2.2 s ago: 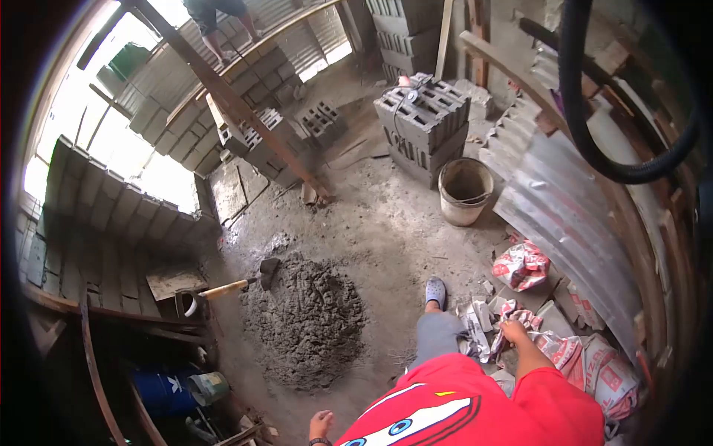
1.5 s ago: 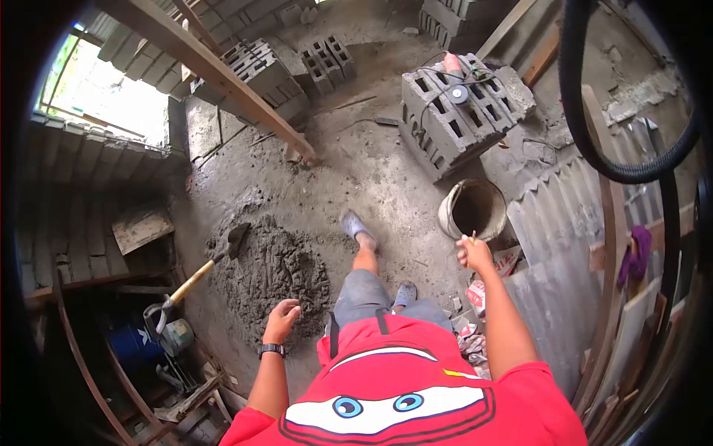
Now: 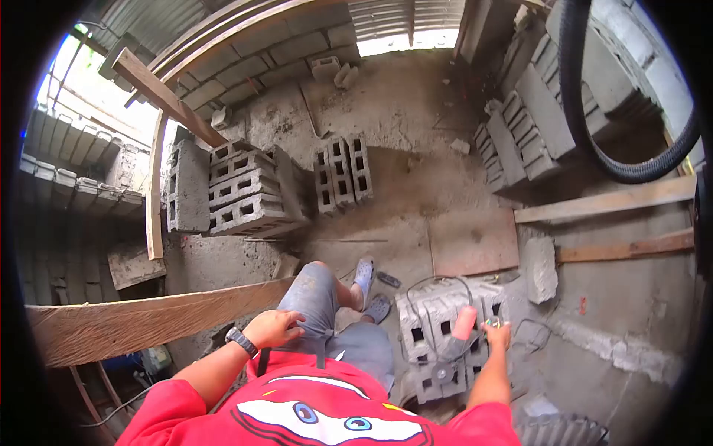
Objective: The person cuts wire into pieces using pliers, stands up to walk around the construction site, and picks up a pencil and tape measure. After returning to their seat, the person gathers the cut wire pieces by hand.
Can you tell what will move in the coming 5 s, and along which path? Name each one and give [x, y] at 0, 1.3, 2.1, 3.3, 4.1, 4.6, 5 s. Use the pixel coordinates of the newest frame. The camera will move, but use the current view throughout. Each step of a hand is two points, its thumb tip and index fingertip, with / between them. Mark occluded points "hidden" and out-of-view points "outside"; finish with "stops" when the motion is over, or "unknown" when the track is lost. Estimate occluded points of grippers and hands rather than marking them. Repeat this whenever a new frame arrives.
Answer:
yellow pencil: [490, 323] [320, 106] [396, 150] [389, 117] [285, 147] [192, 261] [275, 36]
green and orange tape measure: [495, 323] [315, 116] [395, 159] [384, 123] [284, 151] [201, 262] [268, 37]
tangled white string: hidden [309, 113] [387, 163] [384, 127] [291, 129] [318, 98] [268, 20]
left hand: [303, 329]/[302, 318] [308, 108]/[307, 111] [385, 160]/[385, 162] [380, 121]/[388, 138] [267, 156]/[281, 157] [178, 254]/[187, 256] [254, 34]/[269, 41]
right hand: [485, 325]/[504, 322] [315, 104]/[312, 109] [389, 81]/[393, 82] [364, 106]/[374, 107] [294, 112]/[302, 121] [379, 46]/[399, 47] [278, 12]/[262, 26]

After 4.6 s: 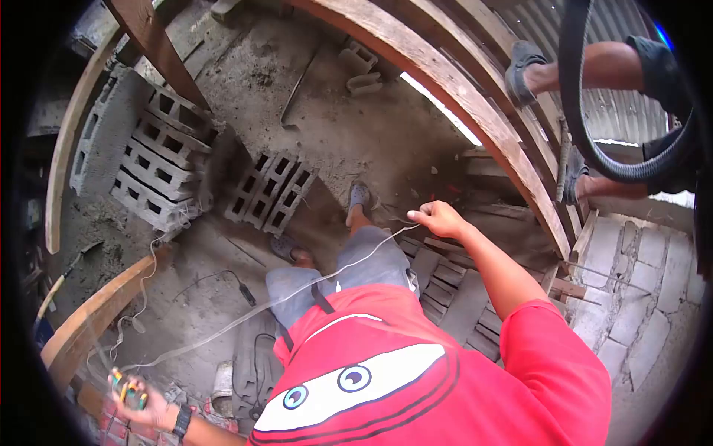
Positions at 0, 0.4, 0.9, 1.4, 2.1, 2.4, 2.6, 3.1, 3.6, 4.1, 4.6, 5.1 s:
yellow pencil: [124, 391] [278, 415] [311, 383] [283, 158] hidden hidden hidden hidden hidden hidden hidden hidden
green and orange tape measure: [133, 396] [265, 385] [316, 349] [254, 182] hidden hidden hidden hidden hidden hidden hidden hidden
tangled white string: [278, 301] [290, 281] [466, 273] [559, 276] [648, 125] hidden hidden hidden hidden hidden [525, 44] [609, 23]
left hand: [113, 389]/[110, 368] [245, 391]/[261, 350] [288, 365]/[328, 271] [235, 130]/[262, 130] unknown
right hand: [406, 214]/[422, 224] [316, 344]/[272, 239] [496, 280]/[459, 300] [680, 317]/[673, 322] [664, 125]/[654, 121] unknown

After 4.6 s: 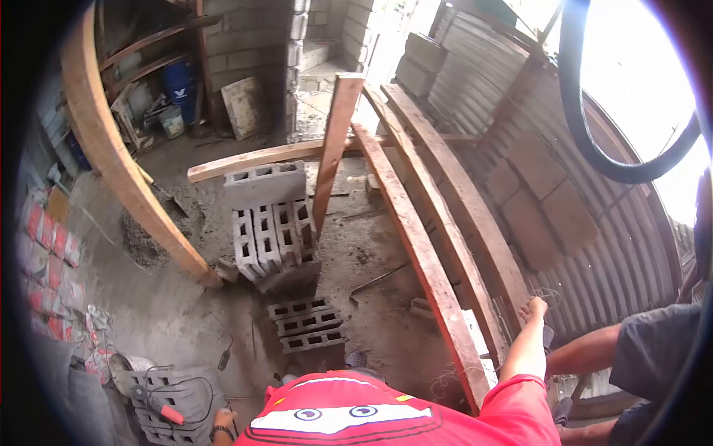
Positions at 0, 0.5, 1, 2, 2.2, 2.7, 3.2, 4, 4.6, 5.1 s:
tangled white string: [533, 299] [608, 263] [595, 239] hidden hidden hidden hidden hidden hidden hidden
left hand: [239, 410]/[233, 407] [213, 370]/[211, 367] [254, 385]/[252, 386] [256, 405]/[251, 404] [260, 421]/[255, 421] [239, 430]/[244, 433] [187, 410]/[189, 408] [98, 318]/[101, 324] [63, 295]/[66, 298] [52, 272]/[54, 276]
right hand: [531, 293]/[528, 294] [608, 239]/[600, 245] [589, 230]/[588, 228] [527, 219]/[529, 214] [464, 190]/[462, 178] [211, 323]/[213, 313] [115, 323]/[118, 317] [108, 252]/[113, 252] [67, 258]/[72, 258] [57, 245]/[62, 246]

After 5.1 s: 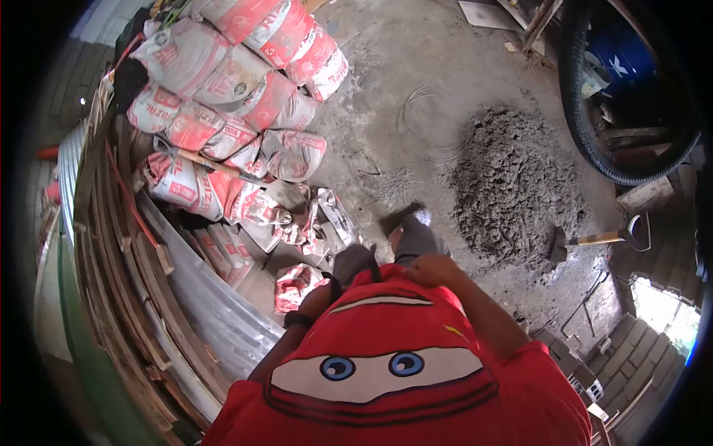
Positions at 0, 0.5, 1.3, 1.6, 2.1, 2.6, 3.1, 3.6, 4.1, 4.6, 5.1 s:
left hand: [343, 293]/[341, 289] [340, 157]/[335, 160] unknown
right hand: [404, 270]/[418, 274] [394, 205]/[393, 192] unknown

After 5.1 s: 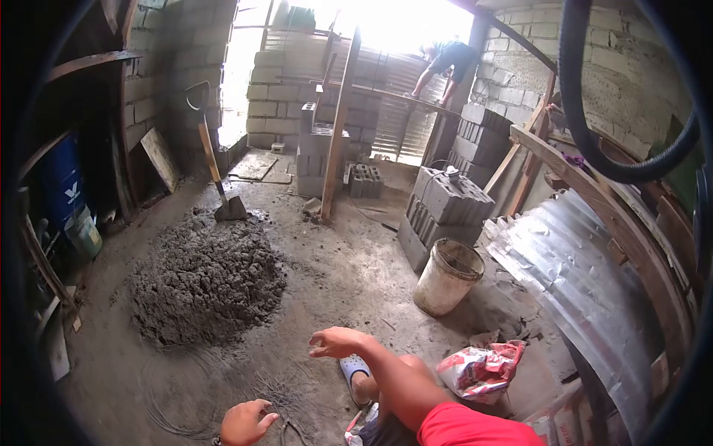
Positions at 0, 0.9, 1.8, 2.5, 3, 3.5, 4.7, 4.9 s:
bunch of cut wire pieces: hidden hidden hidden hidden hidden hidden [231, 368] [270, 372]
left hand: [274, 415]/[267, 407] [278, 414]/[270, 406] [280, 415]/[272, 406] [223, 395]/[217, 388] [161, 367]/[156, 364] [188, 363]/[178, 357] [227, 394]/[220, 373] [265, 402]/[259, 377]
right hand: [311, 353]/[314, 341] [310, 354]/[312, 341] [312, 355]/[313, 342] [318, 335]/[320, 329] [325, 347]/[323, 339] [335, 345]/[335, 340] [306, 362]/[301, 345] [282, 374]/[273, 354]

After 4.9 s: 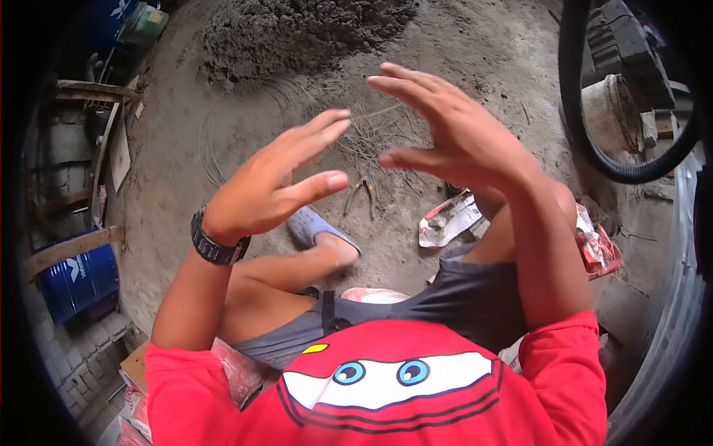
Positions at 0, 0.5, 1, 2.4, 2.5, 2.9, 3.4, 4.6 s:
bunch of cut wire pieces: [368, 115] [317, 148] [287, 125] [389, 154] [387, 152] [346, 142] [362, 127] [360, 148]
left hand: [336, 178]/[342, 120] [306, 108]/[307, 111] [241, 119]/[255, 114] [238, 121]/[252, 114] [257, 123]/[270, 121] [292, 130]/[301, 130] [292, 135]/[282, 115] [257, 122]/[263, 140]
right hand: [393, 125]/[386, 79] [318, 103]/[318, 124] [305, 95]/[306, 110] [398, 154]/[404, 156] [401, 150]/[407, 153] [370, 141]/[379, 140] [385, 129]/[397, 132] [366, 135]/[380, 148]

